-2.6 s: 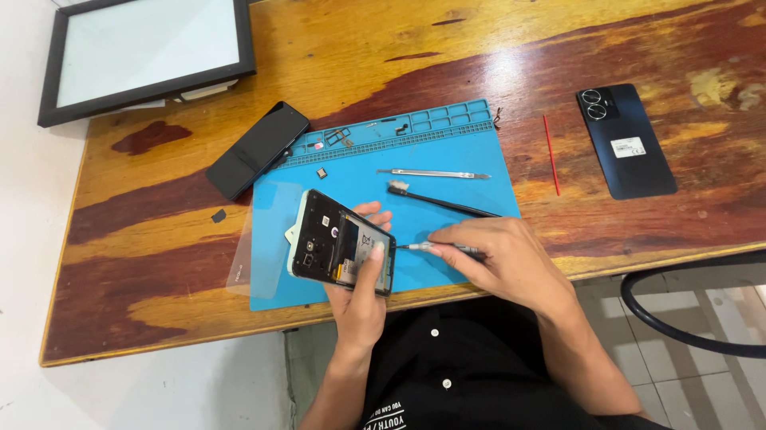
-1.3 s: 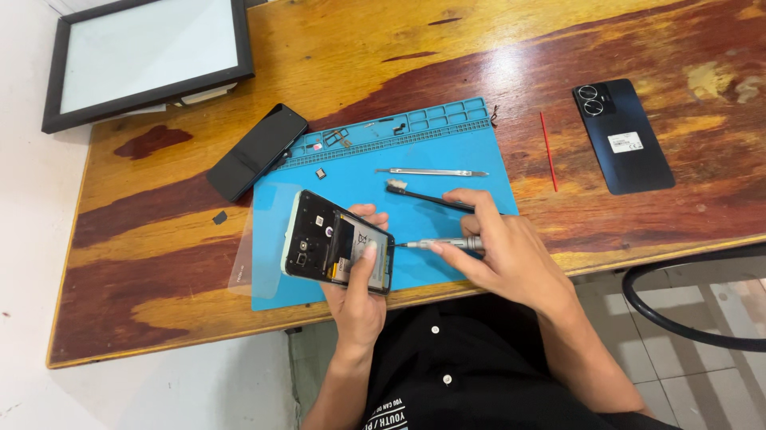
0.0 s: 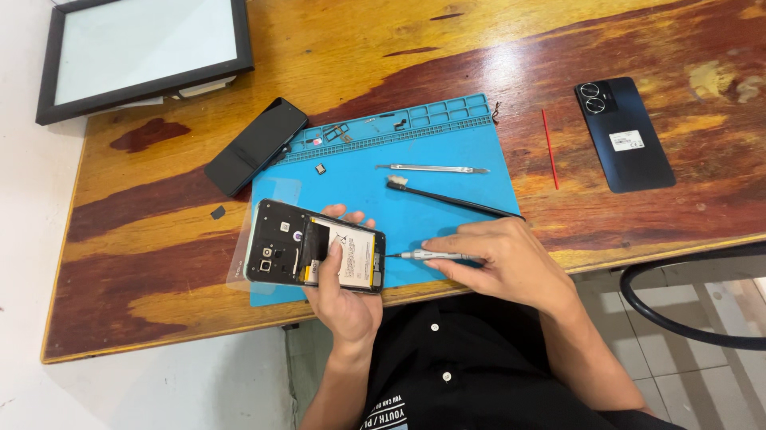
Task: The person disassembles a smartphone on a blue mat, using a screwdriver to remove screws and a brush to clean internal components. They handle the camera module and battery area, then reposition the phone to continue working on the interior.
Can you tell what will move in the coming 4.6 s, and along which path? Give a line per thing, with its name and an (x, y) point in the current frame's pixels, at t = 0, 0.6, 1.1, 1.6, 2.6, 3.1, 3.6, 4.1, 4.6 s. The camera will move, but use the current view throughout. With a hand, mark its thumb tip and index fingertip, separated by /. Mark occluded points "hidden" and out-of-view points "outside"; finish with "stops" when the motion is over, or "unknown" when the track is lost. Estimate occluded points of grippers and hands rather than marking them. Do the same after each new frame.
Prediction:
right hand: (434, 263)/(428, 247) (429, 260)/(436, 248) (432, 265)/(430, 250) (430, 274)/(440, 227) (432, 272)/(443, 223) (437, 272)/(433, 255) (432, 274)/(428, 256) (425, 281)/(422, 260) (418, 274)/(422, 259)

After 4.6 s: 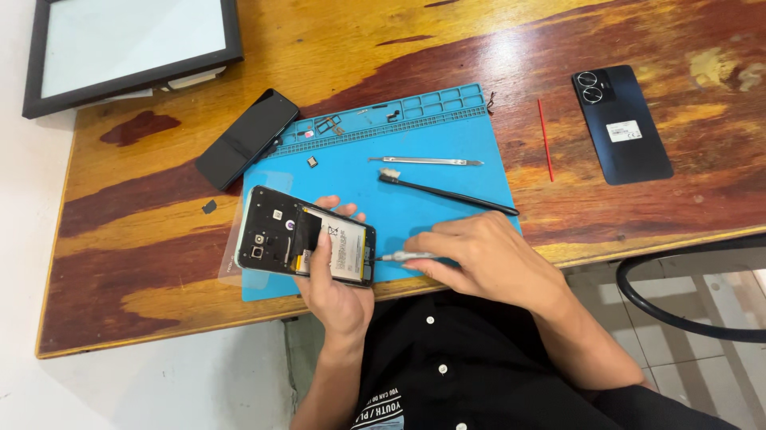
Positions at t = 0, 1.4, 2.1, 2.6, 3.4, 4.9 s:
opened smartphone with exposed battery: (305, 239) (311, 240) (305, 241) (297, 246) (302, 247) (304, 258)
silver precision screwdriver: (419, 256) (425, 250) (425, 251) (425, 268) (420, 272) (422, 258)
left hand: (323, 236)/(317, 204) (331, 236)/(322, 204) (328, 236)/(306, 199) (341, 263)/(286, 200) (347, 265)/(293, 200) (350, 258)/(285, 204)
right hand: (412, 268)/(416, 253) (425, 273)/(427, 202) (426, 265)/(423, 245) (426, 280)/(428, 265) (417, 288)/(425, 269) (421, 272)/(420, 231)

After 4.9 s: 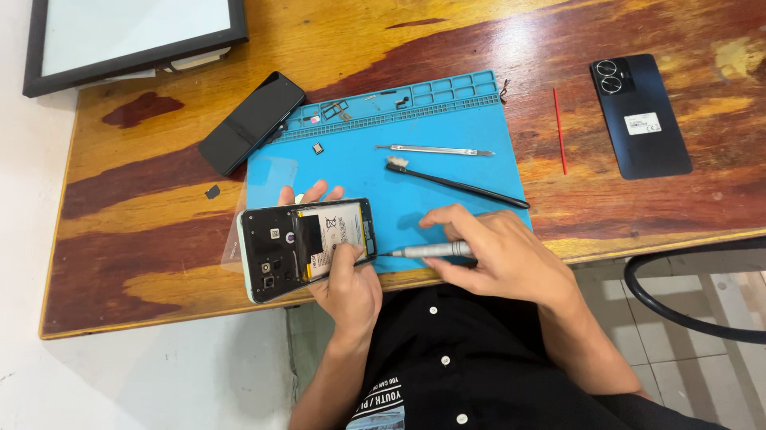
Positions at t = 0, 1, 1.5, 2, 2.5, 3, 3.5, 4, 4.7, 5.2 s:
right hand: (425, 263)/(425, 222) (422, 266)/(425, 249) (416, 250)/(439, 248) (413, 267)/(424, 247) (419, 259)/(419, 228) (423, 270)/(427, 237) (425, 260)/(427, 244) (421, 279)/(437, 230) (425, 272)/(437, 227) (427, 270)/(437, 225)

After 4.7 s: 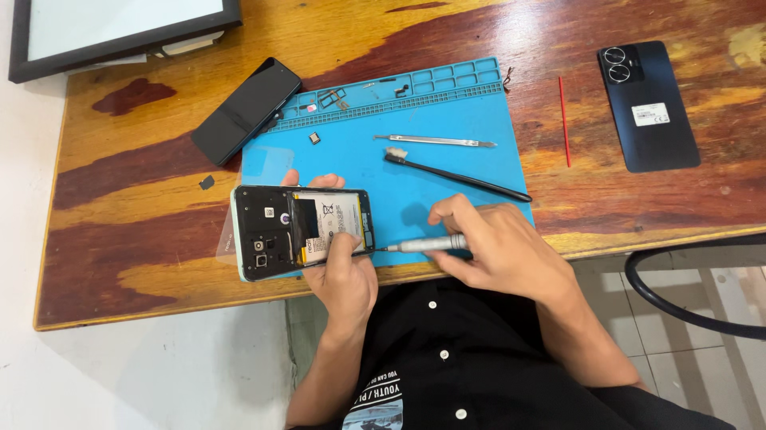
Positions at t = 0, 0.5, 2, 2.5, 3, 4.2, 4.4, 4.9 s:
opened smartphone with exposed battery: (303, 231) (304, 230) (309, 230) (309, 229) (310, 230) (295, 231) (324, 230) (341, 234)
silver precision screwdriver: (424, 244) (427, 244) (428, 231) (428, 231) (430, 232) (445, 207) (446, 204) (449, 198)
left hand: (353, 238)/(292, 175) (353, 238)/(292, 175) (353, 240)/(304, 173) (357, 240)/(306, 174) (356, 240)/(303, 174) (342, 241)/(274, 184) (371, 209)/(330, 162) (361, 228)/(372, 194)
right hand: (424, 264)/(436, 219) (426, 263)/(437, 218) (424, 243)/(434, 225) (425, 250)/(436, 209) (429, 246)/(442, 200) (449, 214)/(453, 199) (450, 211)/(455, 196) (451, 205)/(455, 193)

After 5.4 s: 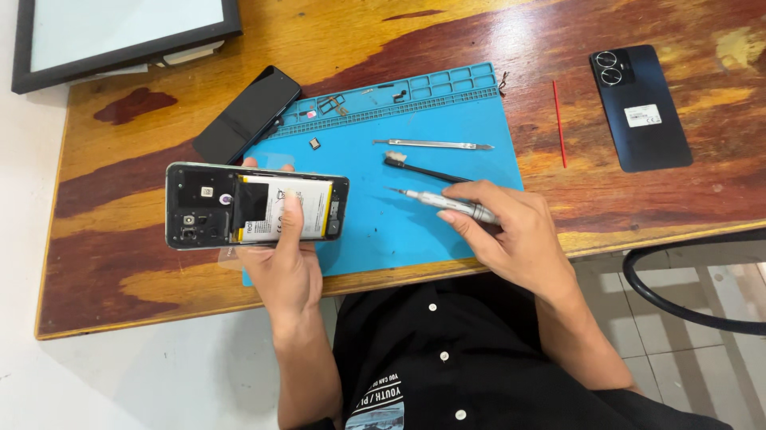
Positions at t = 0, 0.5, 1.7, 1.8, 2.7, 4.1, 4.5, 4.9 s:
opened smartphone with exposed battery: (257, 207) (290, 209) (306, 217) (307, 216) (279, 230) (289, 231) (297, 237) (299, 240)
silver precision screwdriver: (443, 203) (413, 269) (413, 251) (413, 252) (419, 233) (416, 219) (411, 219) (409, 220)
left hand: (293, 201)/(248, 166) (314, 205)/(281, 170) (337, 218)/(301, 181) (341, 216)/(308, 179) (307, 216)/(265, 188) (319, 216)/(279, 187) (325, 216)/(294, 190) (325, 219)/(298, 194)
right hand: (445, 214)/(451, 194) (407, 251)/(402, 226) (405, 231)/(400, 210) (405, 231)/(401, 212) (427, 223)/(417, 197) (415, 227)/(413, 204) (410, 223)/(412, 206) (399, 238)/(416, 189)

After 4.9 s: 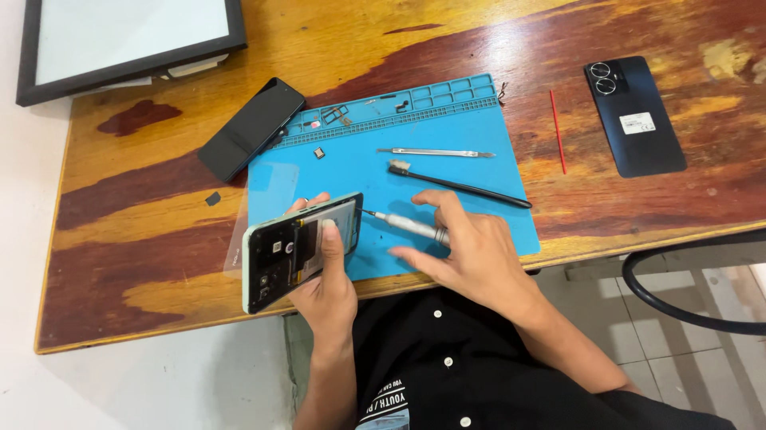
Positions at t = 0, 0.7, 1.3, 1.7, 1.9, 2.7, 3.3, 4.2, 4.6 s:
opened smartphone with exposed battery: (304, 248) (308, 251) (296, 257) (353, 268) (366, 259) (297, 247) (325, 252) (292, 267) (294, 268)
silver precision screwdriver: (413, 227) (442, 202) (438, 200) (436, 201) (437, 201) (433, 215) (434, 216) (454, 253) (487, 207)
left hand: (329, 227)/(302, 202) (336, 229)/(316, 205) (324, 229)/(303, 204) (377, 245)/(365, 212) (390, 251)/(372, 215) (312, 236)/(286, 201) (274, 247)/(323, 197) (229, 245)/(270, 210) (232, 244)/(273, 209)
right hand: (403, 245)/(419, 197) (432, 209)/(435, 204) (434, 207)/(435, 203) (434, 207)/(433, 205) (438, 205)/(437, 206) (430, 220)/(431, 212) (439, 220)/(435, 210) (469, 258)/(456, 238) (470, 231)/(493, 211)

